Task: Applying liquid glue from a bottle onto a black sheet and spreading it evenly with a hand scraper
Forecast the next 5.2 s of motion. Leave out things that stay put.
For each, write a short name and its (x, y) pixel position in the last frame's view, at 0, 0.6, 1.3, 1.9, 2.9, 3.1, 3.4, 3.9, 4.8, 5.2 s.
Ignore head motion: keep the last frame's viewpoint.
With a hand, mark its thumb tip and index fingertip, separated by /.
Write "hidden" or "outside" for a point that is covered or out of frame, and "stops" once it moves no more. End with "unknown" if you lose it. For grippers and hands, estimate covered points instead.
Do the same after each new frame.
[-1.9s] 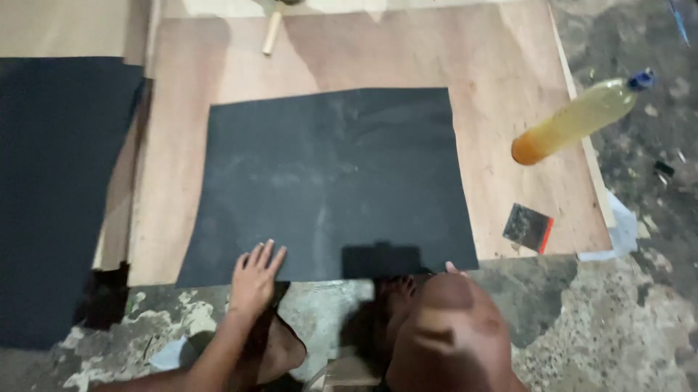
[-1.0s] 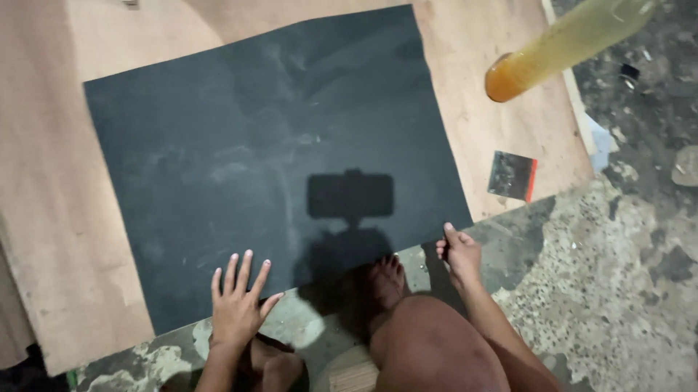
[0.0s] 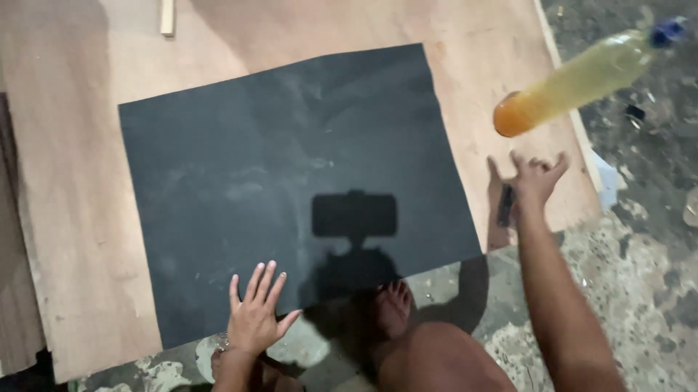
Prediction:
plastic bottle of yellow glue: (583, 79) (469, 15) (257, 111) (174, 83) (308, 63) (371, 55) (451, 56) (498, 53) (438, 146) (265, 239)
left hand: (300, 312)/(285, 273) (303, 312)/(287, 274) (294, 319)/(283, 275) (300, 318)/(286, 274) (303, 314)/(284, 275) (304, 314)/(286, 275) (307, 311)/(286, 273) (307, 308)/(287, 269) (294, 257)/(291, 224) (312, 270)/(243, 228)
right hand: (515, 154)/(559, 151) (471, 84)/(510, 47) (316, 104)/(269, 65) (213, 50)/(186, 34) (356, 47)/(337, 34) (425, 43)/(406, 27) (503, 43)/(490, 37) (517, 44)/(517, 41) (409, 186)/(438, 121) (253, 352)/(239, 203)

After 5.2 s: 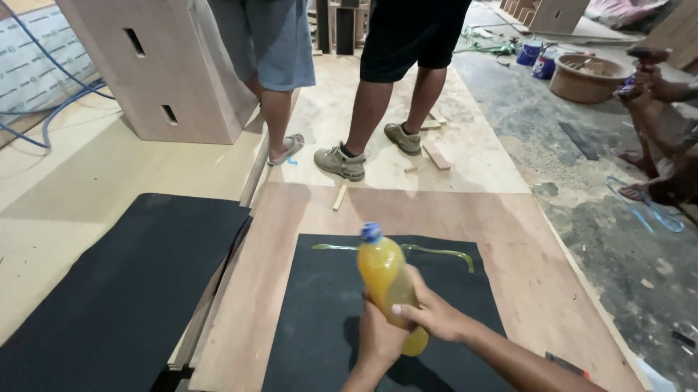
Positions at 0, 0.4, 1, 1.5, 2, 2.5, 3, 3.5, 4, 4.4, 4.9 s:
plastic bottle of yellow glue: (389, 289) (241, 287) (229, 295) (251, 306) stops
scraper with orange grip: (566, 366) (566, 366) (566, 366) (562, 373) (561, 375) (468, 269) (421, 236) (439, 238) (462, 240) (476, 239) (473, 239)
left hand: (407, 313)/(375, 287) (273, 291)/(241, 291) (273, 313)/(238, 308) outside/(385, 371) outside/(393, 377) (411, 342)/(403, 328) (413, 338)/(402, 313) stops
right hand: (394, 306)/(392, 260) (541, 341)/(550, 331) outside (567, 367)/(586, 385) (560, 385)/outside (485, 283)/(468, 271) (413, 256)/(414, 256) (439, 251)/(434, 251) (465, 248)/(459, 242) (483, 242)/(481, 243) (486, 241)/(477, 246)

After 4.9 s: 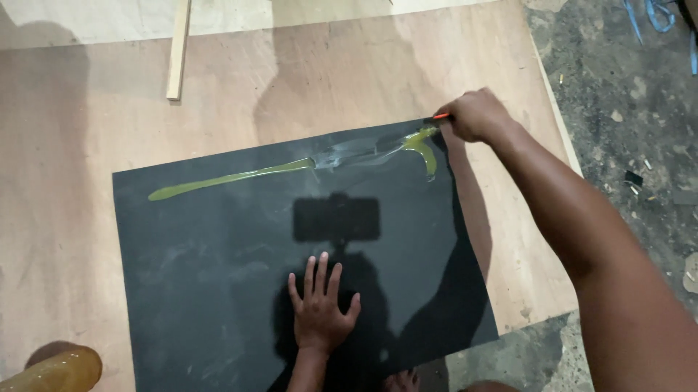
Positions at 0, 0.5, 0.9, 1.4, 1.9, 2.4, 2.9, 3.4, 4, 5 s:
scraper with orange grip: (435, 121) (436, 145) (454, 205) (440, 194) (472, 288) (449, 203) (448, 192) (447, 275) (453, 215) (470, 233)
right hand: (454, 117)/(437, 122) (463, 147)/(435, 144) (480, 210)/(448, 202) (470, 200)/(437, 191) (483, 303)/(464, 287) (463, 210)/(451, 205) (466, 199)/(450, 192) (458, 289)/(450, 283) (469, 223)/(455, 216) (487, 236)/(468, 232)

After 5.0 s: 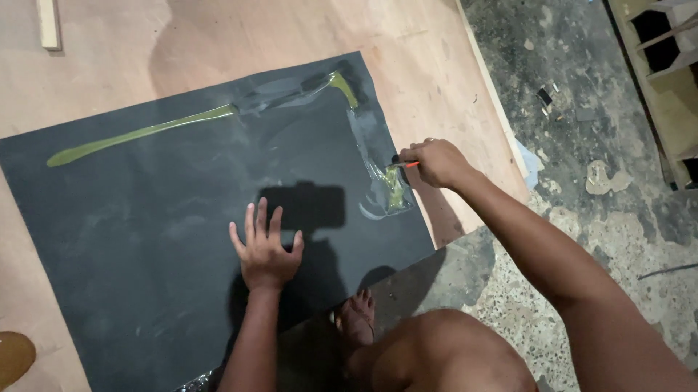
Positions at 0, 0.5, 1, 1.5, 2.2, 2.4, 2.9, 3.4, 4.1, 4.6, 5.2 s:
scraper with orange grip: (405, 166) (435, 234) (411, 225) (445, 251) (424, 237) (437, 262) (385, 151) (360, 82) (293, 51) (326, 76) (244, 113)
right hand: (418, 164)/(401, 163) (450, 234)/(427, 227) (416, 233)/(413, 228) (451, 259)/(430, 249) (436, 238)/(426, 235) (448, 263)/(434, 260) (398, 162)/(381, 145) (367, 88)/(366, 82) (282, 51)/(301, 62) (340, 89)/(335, 76) (258, 110)/(255, 112)

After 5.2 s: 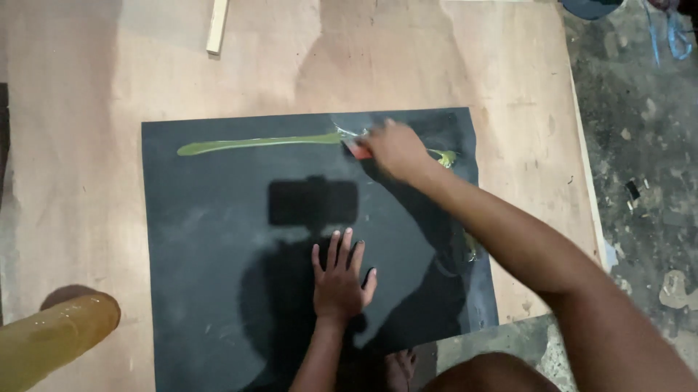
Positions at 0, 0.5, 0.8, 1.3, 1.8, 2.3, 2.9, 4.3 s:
scraper with orange grip: (356, 146) (317, 107) (334, 98) (347, 129) (275, 82) (312, 119) (310, 211) (357, 143)
left hand: (372, 271)/(361, 243) (370, 272)/(361, 243) (371, 269)/(360, 243) (373, 271)/(363, 244) (371, 272)/(361, 243) (372, 272)/(360, 243) (362, 284)/(355, 261) (313, 370)/(304, 342)
right hand: (371, 148)/(364, 147) (331, 127)/(329, 133) (326, 113)/(342, 114) (361, 143)/(367, 134) (281, 103)/(293, 103) (327, 132)/(332, 131) (334, 221)/(316, 208) (375, 149)/(355, 133)

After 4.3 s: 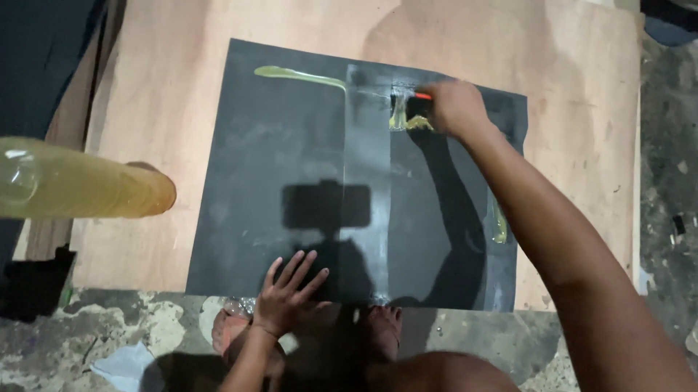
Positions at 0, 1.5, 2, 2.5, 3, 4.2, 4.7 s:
scraper with orange grip: (418, 101) (379, 278) (415, 270) (438, 140) (422, 153) (473, 133) (444, 106)
right hand: (434, 109)/(418, 92) (390, 292)/(377, 275) (428, 291)/(414, 274) (459, 153)/(444, 135) (439, 174)/(438, 160) (495, 148)/(482, 121) (467, 117)/(444, 98)

